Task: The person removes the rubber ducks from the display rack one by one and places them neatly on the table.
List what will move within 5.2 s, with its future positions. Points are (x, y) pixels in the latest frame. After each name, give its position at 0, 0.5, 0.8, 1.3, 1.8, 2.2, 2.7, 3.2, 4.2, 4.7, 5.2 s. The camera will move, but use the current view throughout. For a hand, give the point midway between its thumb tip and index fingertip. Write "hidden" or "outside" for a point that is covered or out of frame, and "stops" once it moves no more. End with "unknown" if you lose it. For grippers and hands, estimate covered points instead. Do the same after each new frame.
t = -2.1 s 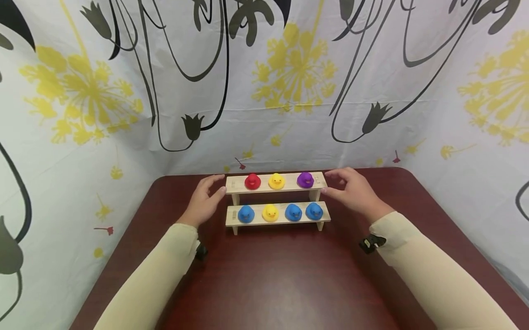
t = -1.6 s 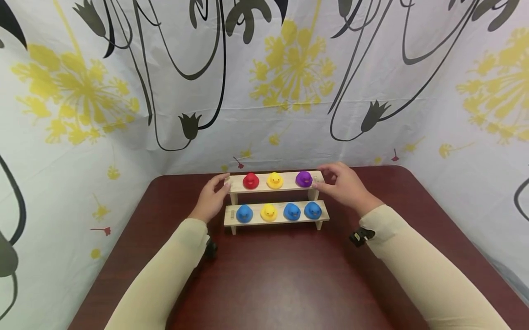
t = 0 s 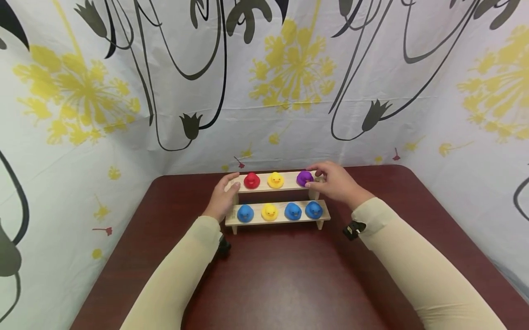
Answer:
purple rubber duck: (305, 179) (305, 179) (305, 179) (305, 179) (305, 181) (306, 185) (308, 193) (313, 200) (318, 220) (317, 229) (317, 237)
right hand: (311, 177) (310, 178) (311, 178) (310, 179) (311, 182) (312, 185) (315, 195) (319, 202) (324, 224) (322, 232) (322, 238)

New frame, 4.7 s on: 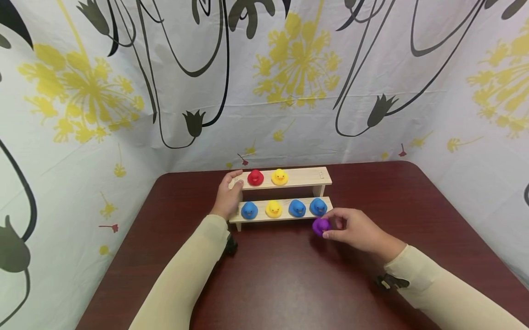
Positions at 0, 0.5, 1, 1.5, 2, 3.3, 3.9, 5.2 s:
right hand: (327, 229) (327, 235) (327, 237) (328, 239) (327, 237) (306, 192) (292, 182) (284, 175)

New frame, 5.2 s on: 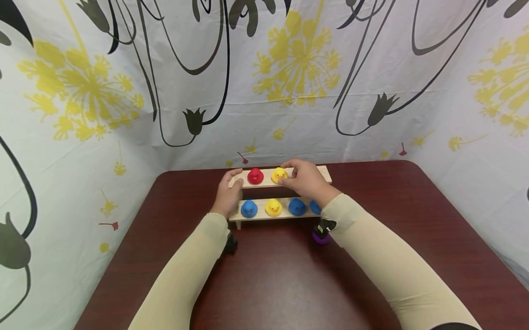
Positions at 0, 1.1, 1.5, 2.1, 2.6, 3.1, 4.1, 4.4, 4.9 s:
yellow rubber duck: (279, 176) (283, 177) (287, 181) (289, 190) (295, 196) (298, 205) (303, 221) (303, 225) (303, 230)
right hand: (284, 174) (286, 177) (290, 181) (293, 192) (299, 198) (302, 207) (307, 223) (307, 227) (306, 233)

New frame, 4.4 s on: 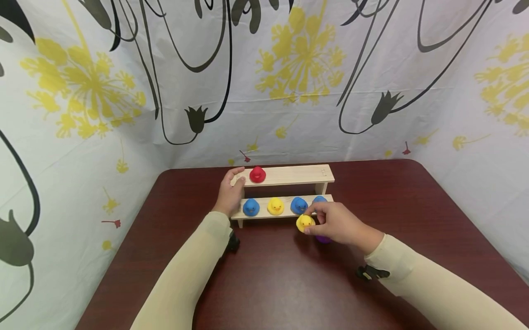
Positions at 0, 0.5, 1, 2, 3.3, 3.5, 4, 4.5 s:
right hand: (309, 226) (308, 232) (308, 235) (310, 237) (329, 167) (327, 166) (320, 168) (320, 170)

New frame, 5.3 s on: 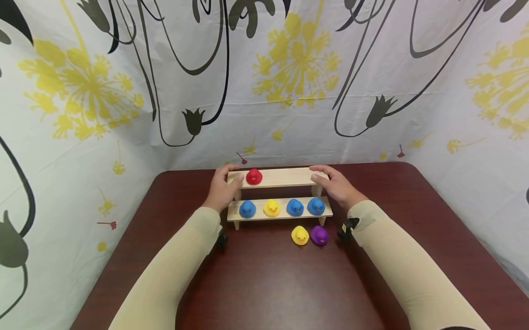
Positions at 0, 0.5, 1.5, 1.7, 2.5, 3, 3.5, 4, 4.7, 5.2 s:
red rubber duck: (254, 177) (254, 177) (254, 176) (256, 180) (272, 206) (278, 219) (280, 229) (282, 235) stops
left hand: (247, 171) (257, 171) (261, 175) (262, 180) (279, 206) (285, 220) (288, 229) (291, 236) stops

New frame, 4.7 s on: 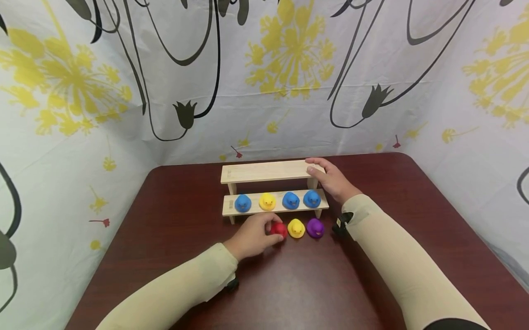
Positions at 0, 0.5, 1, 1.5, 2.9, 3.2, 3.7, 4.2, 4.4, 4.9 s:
blue rubber duck: (242, 204) (242, 204) (242, 204) (242, 204) (243, 203) (243, 204) (244, 203) (250, 208) (252, 211) (254, 217)
left hand: (288, 231) (287, 232) (285, 233) (283, 226) (250, 202) (250, 203) (251, 204) (256, 210) (258, 212) (260, 218)

